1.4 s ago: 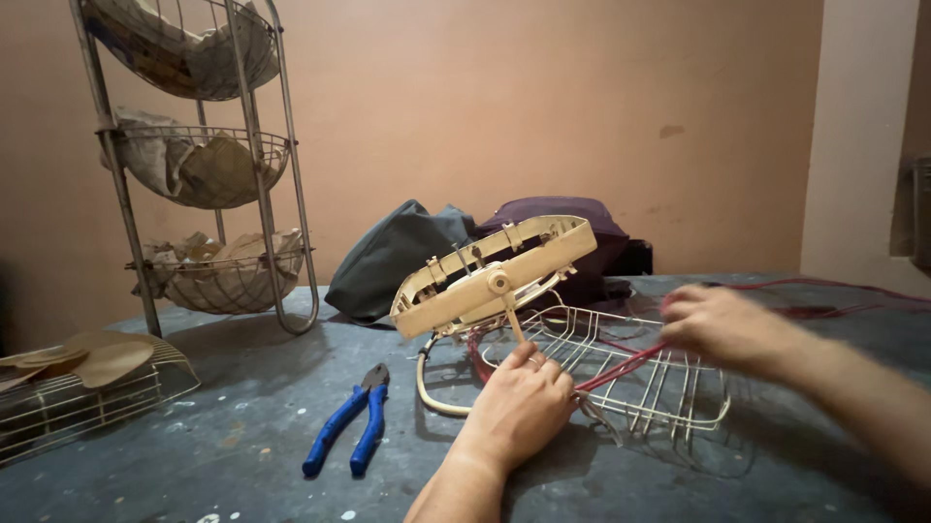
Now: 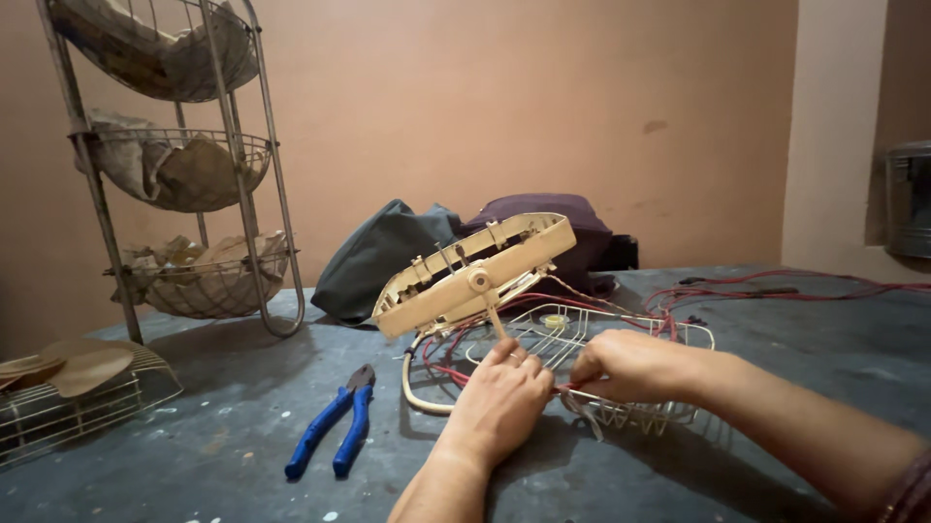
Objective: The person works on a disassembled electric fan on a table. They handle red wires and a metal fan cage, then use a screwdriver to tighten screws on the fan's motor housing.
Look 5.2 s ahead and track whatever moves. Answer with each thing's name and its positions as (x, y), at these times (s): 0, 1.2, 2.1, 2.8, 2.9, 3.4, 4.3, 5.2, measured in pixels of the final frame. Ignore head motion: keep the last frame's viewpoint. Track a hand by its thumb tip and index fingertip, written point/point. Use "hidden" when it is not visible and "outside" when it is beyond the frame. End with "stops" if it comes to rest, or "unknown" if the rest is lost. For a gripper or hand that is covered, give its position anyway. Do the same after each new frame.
red electrical wire: (640, 331) (644, 337) (747, 348) (675, 380) (680, 360) (743, 361) (715, 325) (874, 290)
cream wire fan cage: (611, 370) (611, 370) (623, 369) (621, 368) (621, 370) (630, 374) (637, 374) (638, 380)
left hand: (543, 387)/(537, 385) (553, 396)/(540, 385) (539, 386)/(534, 387) (549, 392)/(539, 384) (559, 406)/(543, 384) (550, 393)/(538, 390) (554, 403)/(555, 336) (548, 383)/(549, 358)
right hand: (587, 399)/(588, 392) (670, 341)/(660, 332) (774, 341)/(752, 329) (644, 396)/(647, 406) (661, 382)/(659, 384) (779, 365)/(733, 344) (700, 333)/(701, 345) (611, 391)/(607, 373)

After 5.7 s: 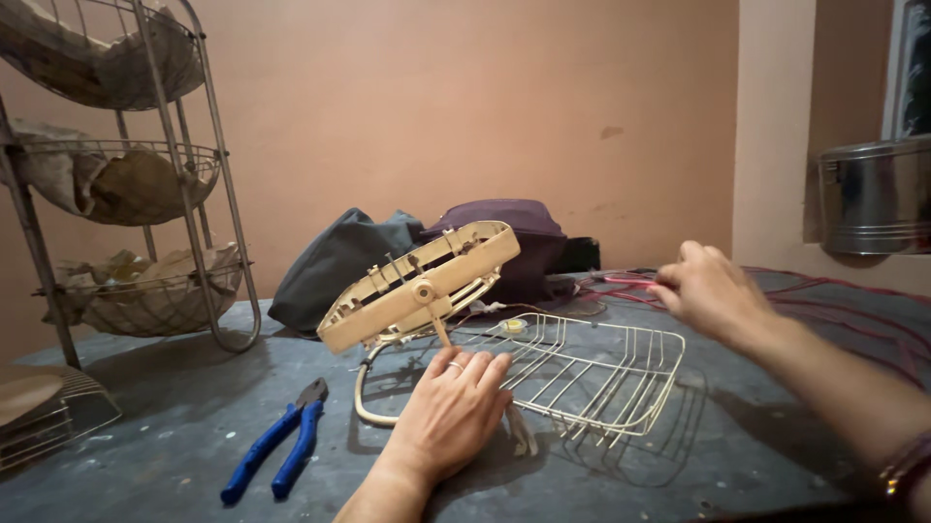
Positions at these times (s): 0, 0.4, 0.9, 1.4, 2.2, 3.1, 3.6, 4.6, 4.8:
red electrical wire: (771, 302) (744, 302) (733, 334) (794, 335) stops
cream wire fan cage: (582, 373) (577, 374) (573, 373) (578, 372) (641, 324) (487, 157) outside outside outside
left hand: (507, 396)/(503, 357) (510, 401)/(511, 369) (508, 396)/(509, 371) (502, 395)/(495, 385) (514, 398)/(519, 331) (382, 316)/(246, 207) outside outside outside
right hand: (655, 293)/(661, 284) (636, 304)/(648, 301) (645, 300)/(644, 300) (627, 329)/(633, 321) (744, 271)/(742, 288) (677, 48)/(622, 164) (160, 199)/(211, 273) outside/(42, 402) outside/(45, 399)

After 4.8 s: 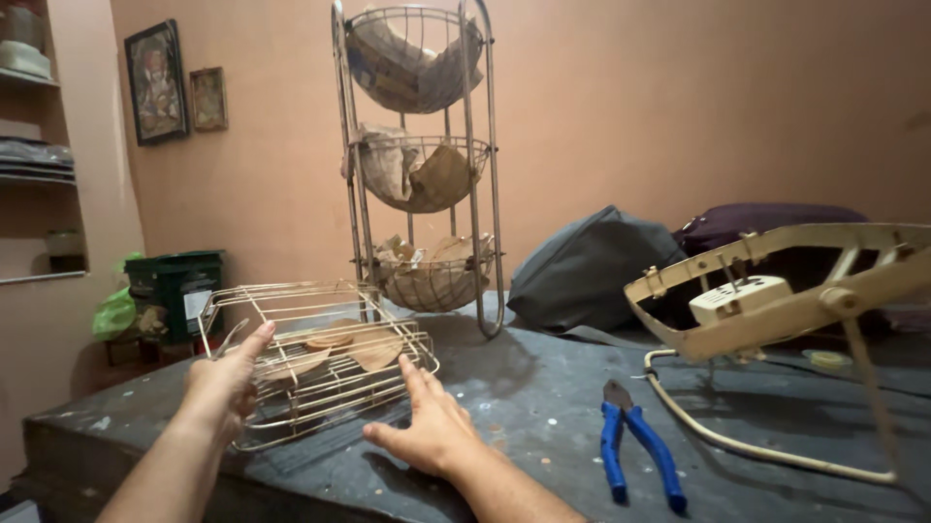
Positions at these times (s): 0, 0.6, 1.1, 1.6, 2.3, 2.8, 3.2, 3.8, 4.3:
cream wire fan cage: (308, 341) (314, 358) (314, 373) (317, 373) (353, 370) stops
cream fan frame with motor and stand: (764, 308) (764, 308) (764, 308) (764, 308) (764, 308) (764, 308) (765, 316) (808, 322) (836, 329)
left hand: (270, 327)/(255, 355) (260, 338)/(214, 377) (247, 356)/(210, 400) (231, 345)/(198, 399) (368, 279)/(322, 280) (654, 348)/(613, 299) (719, 355)/(680, 339) (835, 382)/(827, 384) (861, 402)/(794, 345)
right hand: (369, 435)/(410, 352) (359, 434)/(407, 360) (362, 445)/(406, 366) (370, 443)/(407, 364) (443, 493)/(442, 443) (752, 479)/(737, 440) (805, 504)/(814, 483) (901, 494)/(920, 496) (925, 465)/(911, 452)

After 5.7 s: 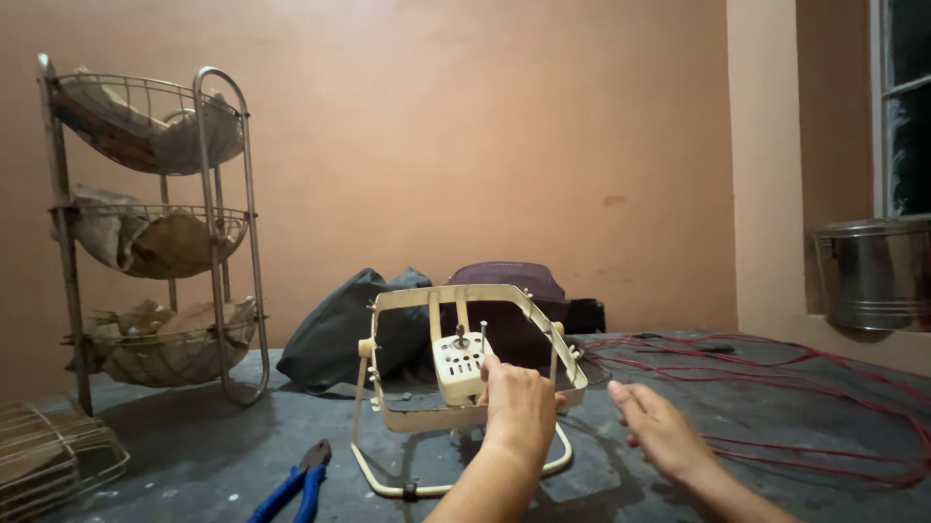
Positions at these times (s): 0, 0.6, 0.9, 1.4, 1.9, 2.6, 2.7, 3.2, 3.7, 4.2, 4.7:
red electrical wire: (771, 381) (771, 381) (771, 381) (820, 377) (846, 375) (814, 365) (813, 364) (793, 356) (778, 359) (771, 368) (771, 369)
left hand: (559, 401)/(515, 408) (748, 450)/(717, 412) (791, 463)/(730, 424) (777, 483)/(724, 452) (767, 477)/(715, 448) (809, 476)/(747, 466) (810, 478)/(748, 467) (805, 484)/(757, 467) (806, 484)/(755, 462) stops
right hand: (618, 390)/(617, 402) (789, 423)/(813, 405) (871, 417)/(901, 403) outside (929, 384)/(928, 382) (839, 326)/(832, 305) (854, 316)/(849, 295) (785, 316)/(768, 291) (778, 328)/(760, 301) (839, 359)/(842, 335) (832, 389)/(827, 384)

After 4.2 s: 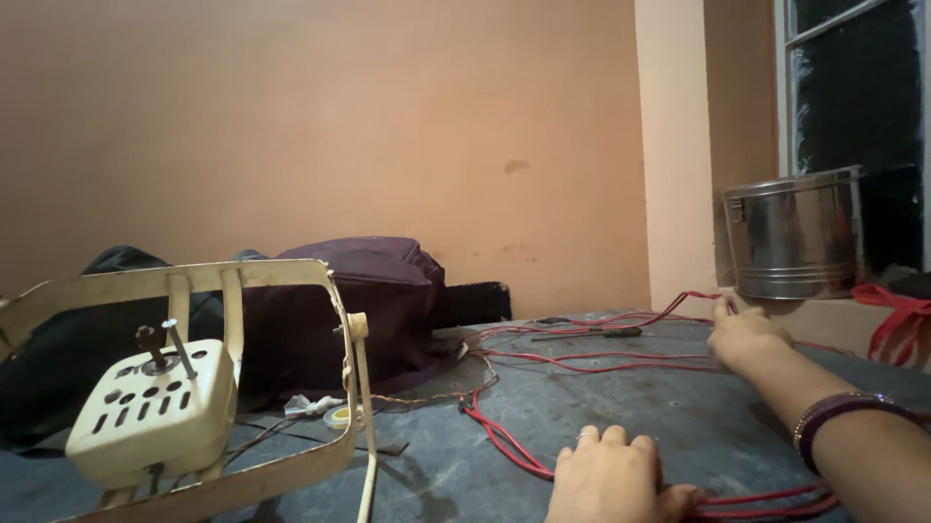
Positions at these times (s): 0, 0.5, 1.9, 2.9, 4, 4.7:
red electrical wire: (655, 363) (655, 366) (665, 396) (681, 383) (672, 379) (660, 381)
black-handled screwdriver: (601, 334) (601, 334) (601, 334) (601, 334) (601, 334) (511, 366)
left hand: (694, 504)/(641, 470) (691, 502)/(639, 465) (548, 460)/(550, 459) outside/(566, 519) (543, 468)/(518, 446) (527, 465)/(509, 439)
right hand: (729, 331)/(732, 305) (723, 366)/(718, 360) (658, 418)/(678, 397) (710, 380)/(662, 369) (713, 377)/(709, 370) (532, 382)/(548, 379)

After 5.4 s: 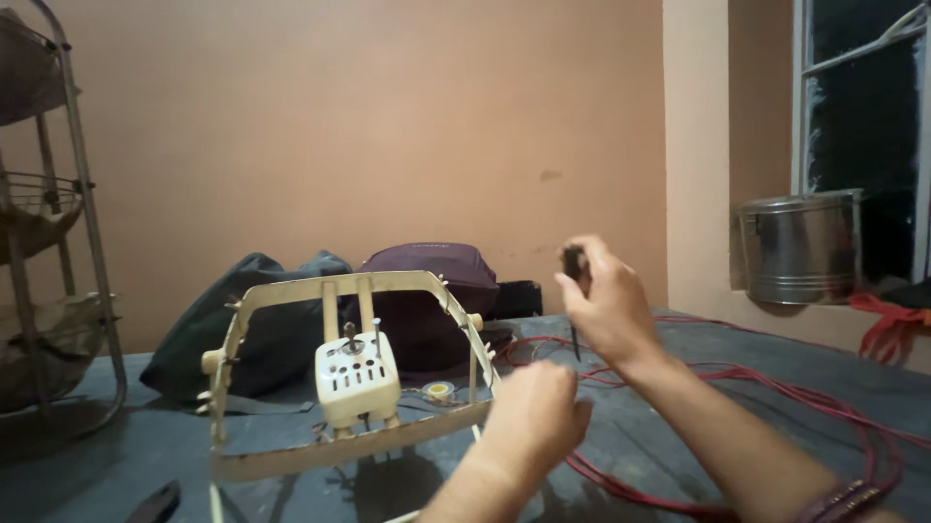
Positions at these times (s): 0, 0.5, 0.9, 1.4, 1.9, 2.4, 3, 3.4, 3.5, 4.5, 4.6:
cream fan frame with motor and stand: (355, 378) (363, 384) (368, 382) (370, 373) (372, 360) stops
black-handled screwdriver: (573, 291) (478, 206) (395, 204) (368, 188) (422, 191) (457, 212) (420, 223) (426, 223) (426, 224) (582, 314) (586, 333)
left hand: (587, 411)/(565, 409) (479, 295)/(452, 269) (405, 272)/(391, 275) (369, 300)/(308, 327) (396, 374)/(340, 333) (394, 377)/(334, 324) stops
right hand: (559, 276)/(569, 252) (460, 192)/(477, 162) (401, 189)/(400, 194) (379, 146)/(387, 153) (436, 131)/(432, 140) (521, 99)/(493, 163) (460, 101)/(453, 156) (460, 100)/(453, 154) (460, 102)/(452, 156) (363, 336)/(411, 308) (374, 357)/(407, 335)

